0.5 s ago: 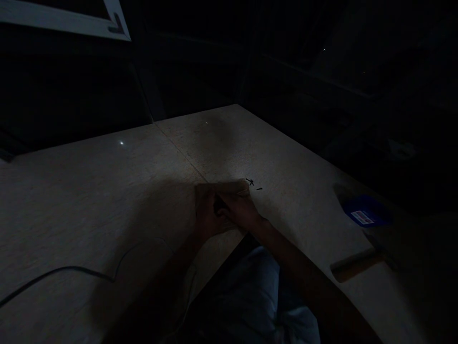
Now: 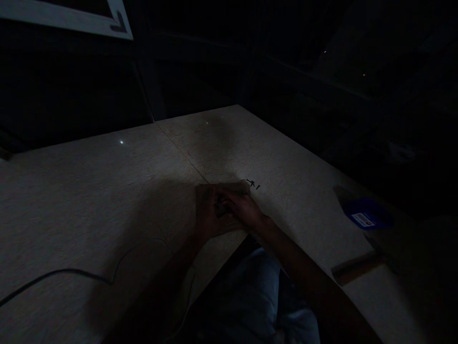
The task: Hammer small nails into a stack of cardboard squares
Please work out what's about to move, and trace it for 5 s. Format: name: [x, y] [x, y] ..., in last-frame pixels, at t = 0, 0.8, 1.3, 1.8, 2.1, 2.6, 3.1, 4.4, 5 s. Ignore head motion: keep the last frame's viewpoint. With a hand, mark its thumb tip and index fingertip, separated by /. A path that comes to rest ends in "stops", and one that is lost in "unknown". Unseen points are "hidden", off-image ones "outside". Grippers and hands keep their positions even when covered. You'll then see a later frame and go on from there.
stack of brown cardboard squares: [223, 206] [223, 206] [223, 206] [223, 206] [223, 206] [232, 207] [229, 213] [376, 304] [359, 271]
small dark nail: [220, 198] [257, 184] hidden hidden hidden hidden hidden hidden hidden
small dark nail: hidden hidden [217, 198] [244, 187] [256, 182] hidden hidden hidden hidden
left hand: [230, 213]/[216, 187] [231, 213]/[219, 190] [227, 211]/[222, 194] [230, 213]/[218, 189] [231, 212]/[218, 190] [228, 210]/[220, 194] [205, 208]/[194, 200] [319, 268]/[295, 234] [303, 232]/[292, 225]
right hand: [226, 202]/[216, 191] [257, 180]/[254, 177] [219, 206]/[210, 197] unknown

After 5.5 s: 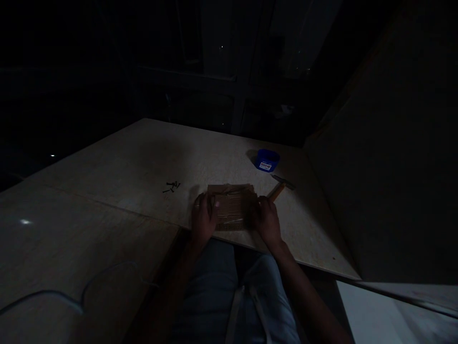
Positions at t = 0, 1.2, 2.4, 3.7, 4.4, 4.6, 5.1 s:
hammer with wooden handle: [276, 193] [276, 193] [276, 193] [276, 196] [288, 206] stops
left hand: [217, 203]/[211, 193] [229, 219]/[215, 200] [225, 218]/[222, 202] [231, 212]/[226, 204] [249, 222]/[247, 203] [247, 221]/[243, 200] [236, 218]/[236, 205]
right hand: [253, 209]/[252, 199] [241, 203]/[240, 203] [233, 223]/[234, 207] [260, 217]/[258, 216] [258, 219]/[251, 209] [244, 214]/[239, 206] [245, 214]/[241, 209]

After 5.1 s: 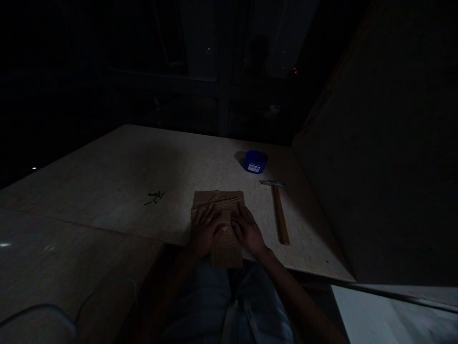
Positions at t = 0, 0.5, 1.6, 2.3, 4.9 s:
left hand: [225, 227]/[224, 213] [224, 227]/[223, 213] [204, 239]/[199, 224] [217, 246]/[212, 244] [137, 207]/[140, 208]
right hand: [234, 223]/[230, 217] [233, 224]/[230, 215] [231, 230]/[231, 216] [234, 225]/[235, 208] [267, 222]/[264, 218]

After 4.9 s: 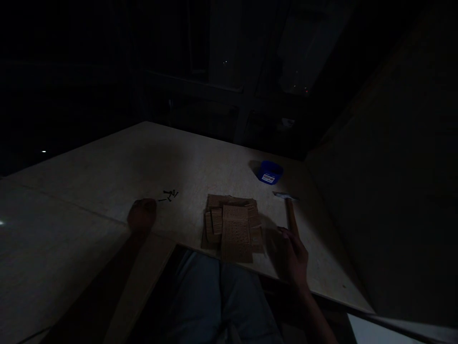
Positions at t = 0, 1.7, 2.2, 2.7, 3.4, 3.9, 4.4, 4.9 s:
small dark nail: [162, 200] [159, 198] [233, 192] [225, 215] hidden hidden hidden hidden
left hand: [152, 202]/[154, 203] [158, 193]/[158, 194] [231, 193]/[227, 191] [223, 211]/[217, 211] [225, 243]/[220, 240] [227, 252]/[224, 249] [232, 255]/[227, 253] [226, 248]/[224, 245]
right hand: [284, 235]/[279, 230] [292, 219]/[290, 215] [288, 219]/[290, 216] [293, 218]/[295, 212] [256, 250]/[256, 247] [260, 259]/[259, 253] [264, 244]/[260, 243] [242, 235]/[235, 227]

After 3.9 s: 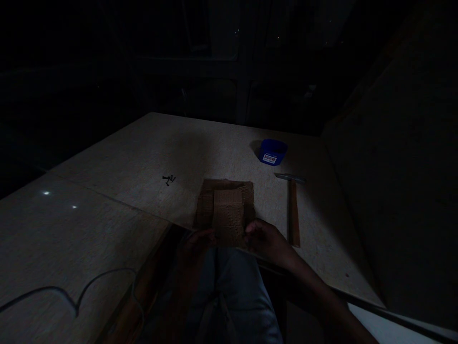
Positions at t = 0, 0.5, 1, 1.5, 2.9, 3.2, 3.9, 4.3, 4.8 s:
hammer with wooden handle: [293, 207] [293, 207] [293, 207] [293, 207] [293, 207] [293, 207] [297, 205] [296, 222] [259, 231]
left hand: [210, 233]/[212, 231] [213, 237]/[214, 234] [208, 230]/[210, 227] [233, 194]/[237, 194] [238, 202]/[241, 201] [238, 201]/[238, 201] [239, 202]/[241, 196] stops
right hand: [246, 241]/[246, 236] [249, 227]/[247, 226] [231, 217]/[225, 210] [233, 220]/[229, 214] [236, 219]/[231, 211] [240, 223]/[237, 211] [286, 200]/[291, 200] [288, 211]/[285, 209] [251, 225]/[246, 219]

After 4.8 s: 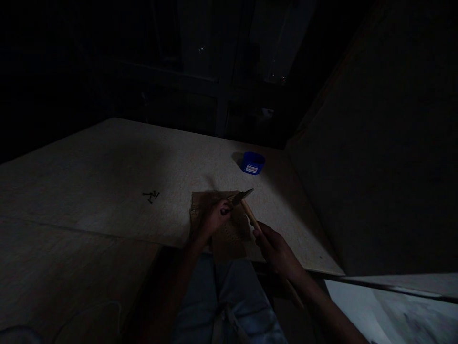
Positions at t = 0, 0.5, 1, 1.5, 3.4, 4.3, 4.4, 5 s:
hammer with wooden handle: [260, 235] [257, 236] [259, 236] [256, 237] [265, 210] stops
small dark nail: hidden hidden hidden hidden [140, 201] [172, 201] [183, 205] [229, 207]
left hand: [230, 214]/[231, 203] [230, 214]/[230, 204] [230, 214]/[230, 201] [230, 214]/[229, 202] [147, 202]/[148, 203] [167, 201]/[167, 200] [182, 201]/[181, 199] [228, 208]/[233, 206]
right hand: [254, 231]/[246, 226] [251, 232]/[243, 234] [254, 233]/[244, 227] [251, 234]/[243, 231] [261, 203]/[255, 200] [259, 204]/[255, 199] stops

